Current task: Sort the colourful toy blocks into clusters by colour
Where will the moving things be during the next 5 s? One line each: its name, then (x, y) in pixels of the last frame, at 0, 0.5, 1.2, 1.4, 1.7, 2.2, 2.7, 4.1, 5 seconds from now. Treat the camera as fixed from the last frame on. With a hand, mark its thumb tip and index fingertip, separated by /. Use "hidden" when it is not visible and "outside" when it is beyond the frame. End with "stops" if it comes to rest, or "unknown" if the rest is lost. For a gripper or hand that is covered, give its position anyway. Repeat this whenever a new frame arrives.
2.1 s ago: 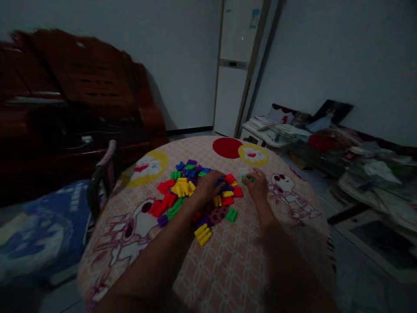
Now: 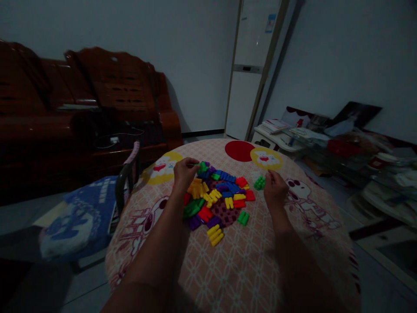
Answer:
green toy block: (203, 167) (238, 178) (269, 184) (268, 183) (266, 181) (266, 182) (266, 182) (266, 182) hidden
green toy block: (204, 169) (204, 169) (204, 169) (204, 169) (204, 169) (204, 167) (208, 164) (269, 192) (268, 187)
left hand: (200, 167)/(199, 165) (236, 178)/(232, 178) (224, 182)/(226, 182) (223, 182)/(225, 182) (224, 182)/(225, 182) (210, 176)/(211, 169) (208, 169)/(209, 166) (223, 181)/(225, 179) (214, 179)/(219, 175)
right hand: (269, 175)/(267, 171) (243, 178)/(240, 178) (274, 181)/(271, 179) unknown

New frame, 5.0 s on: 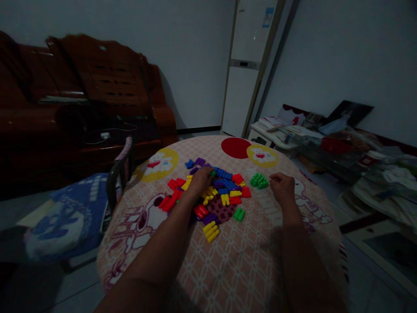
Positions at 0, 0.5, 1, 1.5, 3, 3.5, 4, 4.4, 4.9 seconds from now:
green toy block: (213, 174) (213, 178) (224, 171) (229, 173) (264, 181) hidden hidden hidden hidden
green toy block: hidden hidden hidden hidden hidden (181, 210) (185, 206) (218, 185) (223, 186)
left hand: (210, 176)/(215, 172) (208, 181)/(213, 174) (225, 174)/(224, 173) (236, 175)/(234, 175) (221, 181)/(223, 180) (190, 172)/(191, 172) (185, 172)/(187, 172) (190, 173)/(192, 173) (217, 188)/(218, 184)
right hand: (272, 181)/(268, 179) (273, 179)/(269, 176) (251, 176)/(249, 174) (233, 180)/(229, 174) (273, 173)/(270, 177) (245, 175)/(241, 175) (182, 226)/(181, 219) (215, 193)/(212, 195) (223, 191)/(219, 183)

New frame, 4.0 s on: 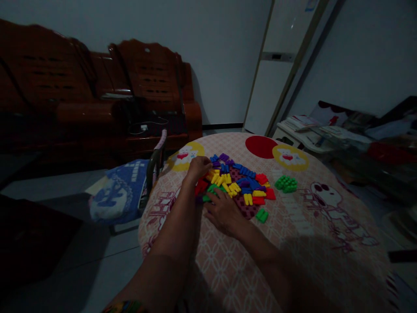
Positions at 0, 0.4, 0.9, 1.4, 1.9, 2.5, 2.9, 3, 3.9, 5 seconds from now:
green toy block: (208, 197) (241, 182) (246, 183) (256, 185) (262, 186) (291, 189) (292, 189) (292, 189) (292, 189) hidden
green toy block: (213, 189) (213, 189) (213, 189) (213, 189) (213, 189) (213, 189) (228, 190) (227, 191) (263, 178) (295, 188)
left hand: (210, 165)/(211, 166) (215, 167)/(217, 167) (240, 185)/(241, 181) (253, 181)/(252, 177) (256, 180)/(255, 178) (242, 172)/(241, 171) (224, 187)/(228, 186) (221, 192)/(226, 188) (254, 177)/(251, 176) (240, 168)/(239, 166)
right hand: (205, 215)/(205, 208) (239, 189)/(236, 191) (246, 189)/(242, 181) (251, 187)/(250, 183) (271, 189)/(270, 189) (298, 194)/(295, 191) (306, 186)/(300, 183) (305, 184)/(299, 181) (256, 185)/(258, 189) (304, 184)/(301, 188)

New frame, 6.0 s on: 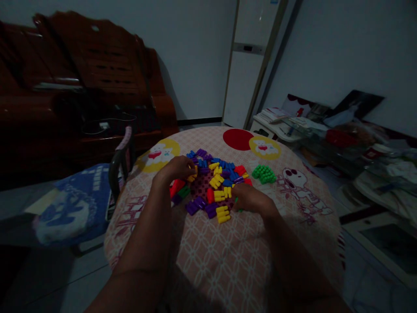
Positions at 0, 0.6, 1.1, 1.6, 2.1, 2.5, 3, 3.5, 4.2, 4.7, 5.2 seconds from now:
green toy block: (239, 206) (263, 177) (261, 175) (260, 177) hidden hidden hidden hidden hidden hidden hidden
green toy block: (184, 191) (184, 191) (184, 191) (184, 191) (184, 191) (181, 196) (224, 175) (262, 178) (266, 179) hidden hidden
left hand: (194, 172)/(194, 172) (196, 170)/(195, 169) (196, 169)/(195, 169) (194, 171)/(195, 171) (190, 188)/(197, 179) (187, 197)/(196, 175) (224, 180)/(227, 166) (218, 171)/(219, 164) (205, 167)/(208, 164) (203, 166)/(205, 163) (218, 183)/(216, 176)
right hand: (237, 208)/(233, 203) (263, 175)/(260, 173) (262, 176)/(259, 174) (261, 176)/(259, 175) (258, 171)/(256, 173) (260, 168)/(258, 171) (231, 174)/(233, 181) (260, 175)/(260, 179) (275, 181)/(270, 181) (262, 171)/(259, 172) (234, 192)/(232, 186)

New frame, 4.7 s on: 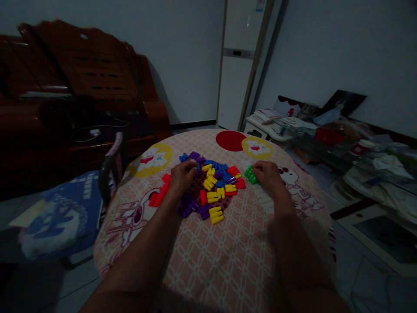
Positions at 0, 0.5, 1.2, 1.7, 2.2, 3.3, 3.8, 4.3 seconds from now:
yellow toy block: (231, 188) (228, 188) (228, 188) (262, 166) (254, 173) (282, 172) (281, 173) (279, 176)
blue toy block: hidden hidden hidden (255, 160) (245, 172) hidden hidden hidden
left hand: (195, 169)/(198, 166) (211, 184)/(209, 178) (211, 177)/(210, 177) (209, 177)/(206, 177) (218, 179)/(216, 177) (218, 188)/(213, 186) (217, 177)/(215, 177) (210, 180)/(210, 175)
right hand: (254, 171)/(250, 172) (227, 193)/(225, 187) (228, 184)/(229, 190) (264, 170)/(262, 163) (257, 177)/(253, 172) (281, 173)/(280, 171) (271, 162)/(271, 159) (232, 175)/(230, 177)

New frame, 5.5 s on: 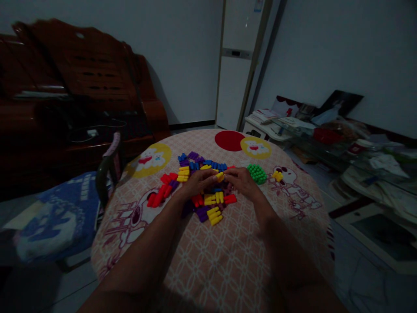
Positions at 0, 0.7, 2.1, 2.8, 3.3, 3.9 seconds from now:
yellow toy block: (220, 177) (288, 165) (281, 176) (281, 176) (281, 176) hidden
yellow toy block: (206, 168) (213, 172) (212, 174) (231, 165) (290, 168) (282, 174)
left hand: (219, 178)/(219, 180) (211, 172)/(210, 171) (212, 176)/(210, 171) (215, 176)/(215, 172) (212, 174)/(212, 172) (185, 163)/(185, 161)
right hand: (224, 177)/(220, 177) (291, 167)/(290, 168) (242, 168)/(239, 170) (236, 168)/(235, 167) (295, 170)/(293, 171) (290, 173)/(288, 174)

